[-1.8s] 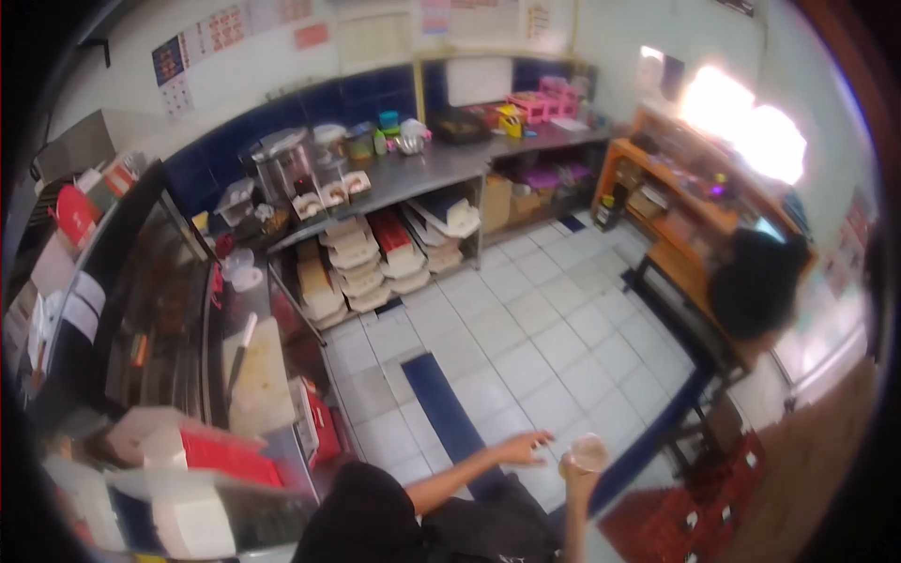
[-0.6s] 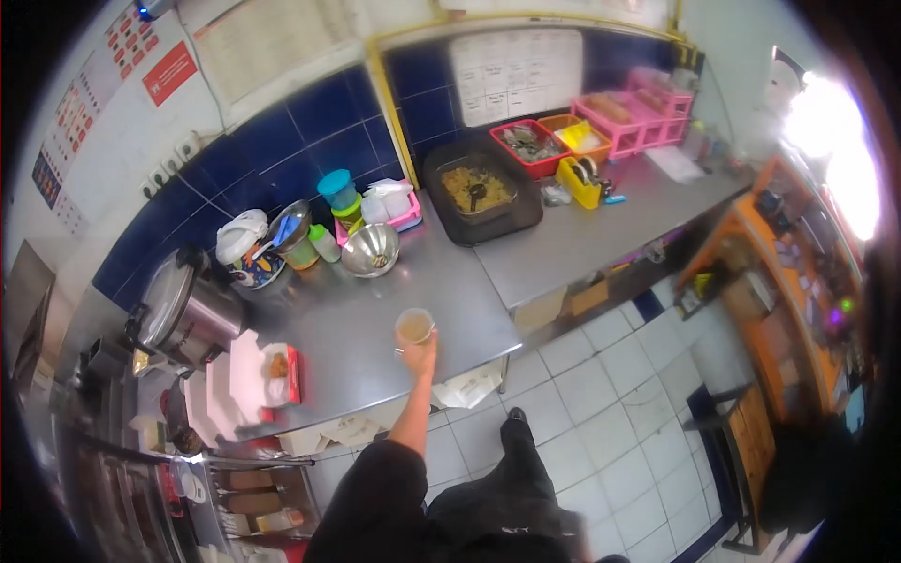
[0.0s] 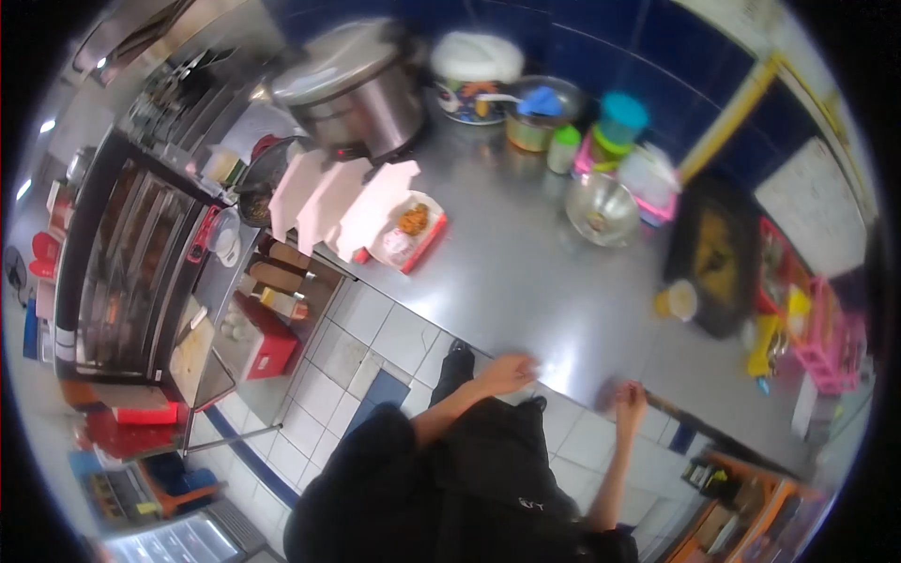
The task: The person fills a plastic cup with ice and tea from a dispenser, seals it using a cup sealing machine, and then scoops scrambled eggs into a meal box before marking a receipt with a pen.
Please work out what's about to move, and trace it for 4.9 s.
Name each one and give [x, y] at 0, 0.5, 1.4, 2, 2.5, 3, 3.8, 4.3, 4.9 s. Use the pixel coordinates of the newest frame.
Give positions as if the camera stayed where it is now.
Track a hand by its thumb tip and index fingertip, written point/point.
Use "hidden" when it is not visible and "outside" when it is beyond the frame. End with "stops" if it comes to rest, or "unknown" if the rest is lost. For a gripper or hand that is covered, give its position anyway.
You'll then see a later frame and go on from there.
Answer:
meal box with chicken and wrapped rice: [405, 231] [405, 231] [405, 231] [405, 231] [405, 231] [405, 231] [405, 231] [444, 243] [653, 378]
white paper receipt: [63, 353] [63, 353] [63, 353] [104, 325] [248, 343] [315, 351] [436, 245] [548, 328] [649, 409]
white paper receipt: [63, 338] [63, 338] [63, 338] [63, 338] [63, 338] [240, 310] [338, 293] [428, 278] [634, 387]
left hand: [535, 377]/[534, 365] [271, 333]/[266, 330] [88, 378]/[86, 374] [109, 351]/[108, 353] [63, 346]/[61, 354] [229, 311]/[226, 306] [409, 253]/[419, 232] [426, 260]/[436, 245] [653, 359]/[662, 357]
right hand: [623, 388]/[623, 384] [397, 329]/[399, 324] [368, 348]/[372, 344] [156, 350]/[158, 344] [239, 356]/[248, 348] [299, 363]/[313, 362] [412, 249]/[422, 255] [452, 280]/[466, 280] [650, 403]/[648, 409]

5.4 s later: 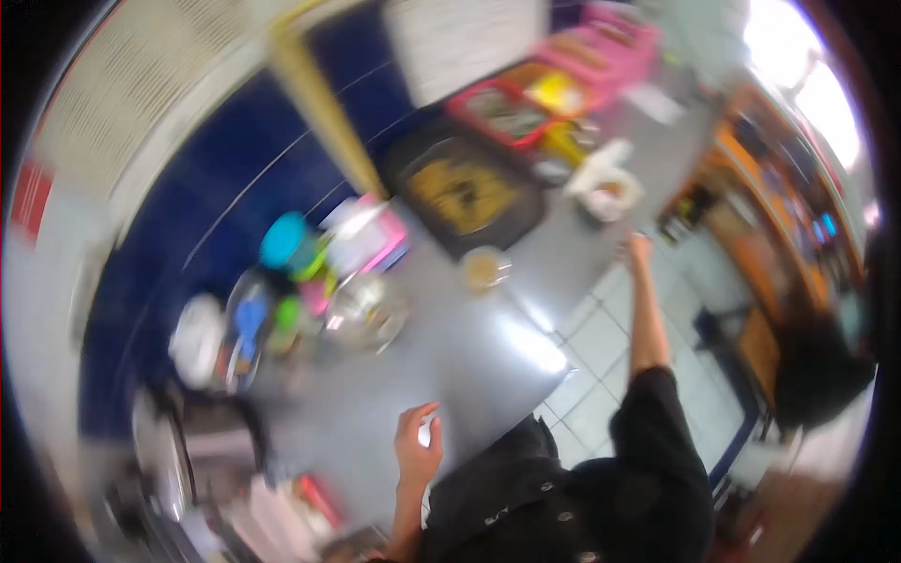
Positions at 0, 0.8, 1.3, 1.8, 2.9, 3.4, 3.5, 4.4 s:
meal box with chicken and plain rice: [303, 510] [309, 510] [373, 459] [521, 339] [497, 323] [481, 324] [480, 327] [491, 324]
meal box with chicken and plain rice: [263, 525] [263, 525] [295, 523] [395, 434] [413, 380] stops
white paper receipt: [464, 405] [307, 476] [410, 436] [573, 321] [557, 323] [522, 359] [527, 364] [525, 366]
left hand: [437, 420]/[435, 406] [315, 553]/[319, 549] [314, 550]/[302, 548] [379, 470]/[361, 458] [504, 355]/[499, 345] [500, 350]/[499, 352] [501, 357]/[499, 358] [494, 262]/[460, 264]
right hand: [623, 232]/[623, 242] [312, 488]/[318, 477] [407, 448]/[423, 438] [561, 334]/[569, 331] [555, 317]/[546, 318] [516, 352]/[519, 336] [513, 348]/[517, 336] [611, 347]/[609, 322]

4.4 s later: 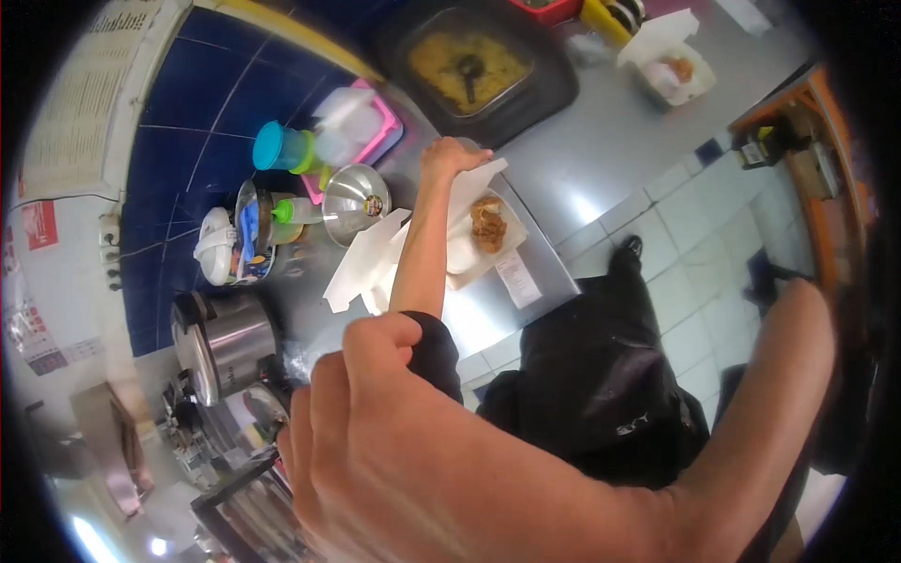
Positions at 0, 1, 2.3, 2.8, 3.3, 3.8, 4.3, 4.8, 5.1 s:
plastic cup of tea: hidden [637, 74] [626, 78] [626, 78] [626, 78] [626, 78] [626, 78] [627, 77] [700, 92]
white paper receipt: hidden [676, 78] [676, 78] [702, 73] [721, 115] [715, 107] stops
left hand: [489, 155]/[452, 154] [657, 85]/[631, 46] [745, 139]/[729, 126] [711, 78]/[702, 67] [704, 90]/[699, 77] [706, 85]/[703, 77] [708, 87]/[701, 83] [656, 72]/[620, 48] [723, 88]/[690, 55]

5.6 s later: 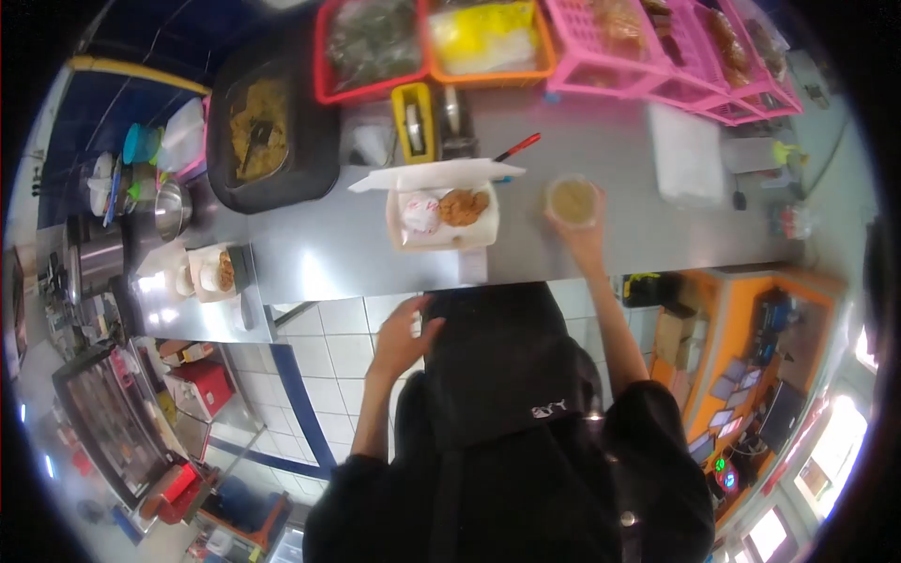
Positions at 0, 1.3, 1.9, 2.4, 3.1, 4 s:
plastic cup of tea: [573, 203] [556, 162] stops
clear sachet of brown sauce: hidden hidden hidden hidden [576, 220] [461, 206]
left hand: [440, 324]/[428, 300] [429, 353]/[424, 347] [432, 366]/[424, 368] [428, 351]/[421, 346] [429, 232]/[429, 198] [415, 204]/[413, 194]
right hand: [544, 216]/[571, 188] [692, 76]/[694, 76] [669, 84]/[672, 82] [709, 99]/[703, 95] [606, 210]/[598, 203] [504, 222]/[500, 216]

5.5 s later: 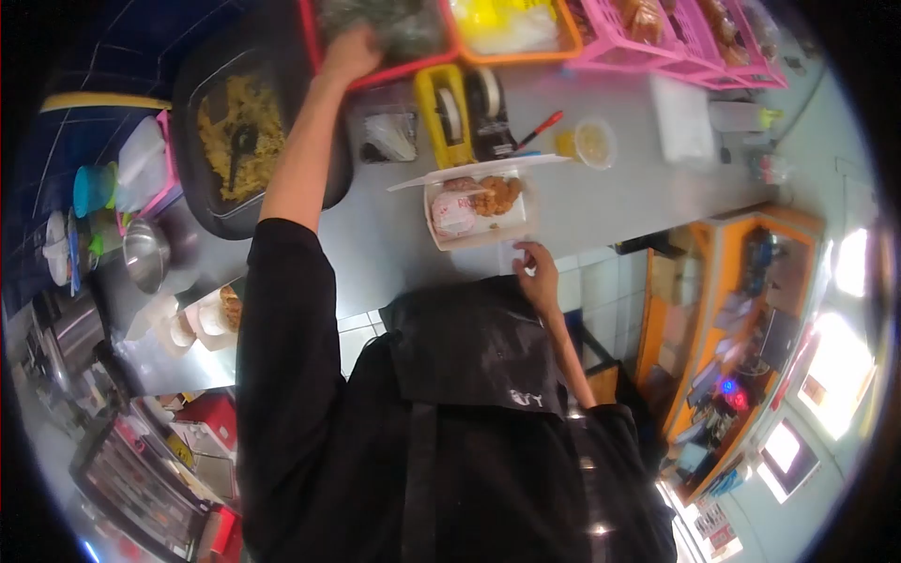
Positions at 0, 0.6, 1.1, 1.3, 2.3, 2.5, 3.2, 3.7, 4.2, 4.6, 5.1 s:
black mesh food cover: [251, 141] [251, 141] [251, 141] [251, 141] [254, 138] [188, 139] [164, 25] stops
black serving scoop: [242, 142] [242, 142] [242, 142] [242, 142] [242, 142] [242, 142] [241, 152] [222, 149] [234, 119] [233, 113] [266, 178]
sachet of green sauce: hidden [364, 38] [427, 221] [453, 184] hidden hidden hidden hidden hidden hidden hidden
left hand: [380, 53]/[370, 38] [373, 44]/[357, 29] [448, 229]/[432, 199] [459, 215]/[446, 193] [257, 233]/[272, 238] [168, 236]/[192, 242] [234, 170]/[225, 172] [209, 159]/[201, 162] [235, 124]/[227, 116] [233, 119]/[227, 111] [263, 185]/[260, 180]
right hand: [519, 263]/[519, 249] [521, 265]/[523, 249] [521, 265]/[523, 252] [523, 266]/[525, 254] [517, 265]/[519, 249] [517, 266]/[516, 250] [526, 258]/[527, 251] [308, 271]/[306, 265] [279, 203]/[285, 208] [285, 192]/[293, 195] [287, 189]/[291, 187]

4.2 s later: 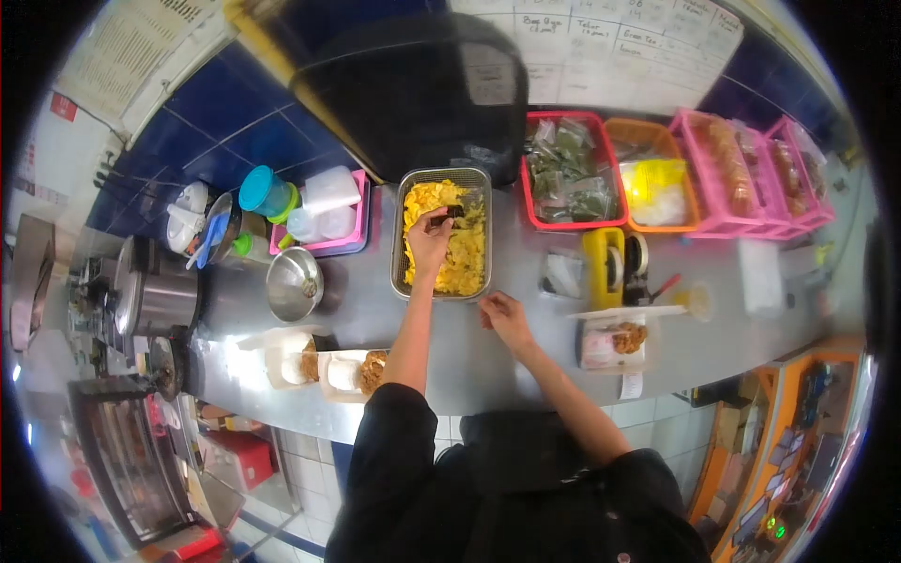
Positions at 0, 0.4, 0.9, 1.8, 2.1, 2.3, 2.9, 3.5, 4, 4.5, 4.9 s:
black serving scoop: [449, 214] [455, 210] [470, 276] [467, 279] [446, 249] [444, 249] [647, 351] [652, 359] [529, 315] [445, 246] [445, 246]
blue marker pen: [661, 314] [661, 314] [661, 314] [661, 314] [661, 314] [661, 314] [661, 314] [661, 314] [664, 317] [672, 350] [658, 407]
left hand: [452, 219]/[447, 209] [459, 215]/[453, 205] [468, 280]/[465, 275] [463, 273]/[458, 271] [433, 250]/[431, 246] [438, 260]/[432, 257] [650, 372]/[649, 366] [653, 378]/[654, 374] [532, 330]/[529, 332] [492, 344]/[494, 339] [645, 419]/[657, 408]
right hand: [481, 300]/[480, 306] [481, 293]/[483, 297] [481, 291]/[485, 291] [482, 292]/[483, 292] [485, 297]/[483, 298] [509, 335]/[505, 337] [669, 373]/[658, 367] [667, 370]/[655, 365] [665, 327]/[666, 314] [671, 365]/[679, 362] [655, 426]/[658, 428]

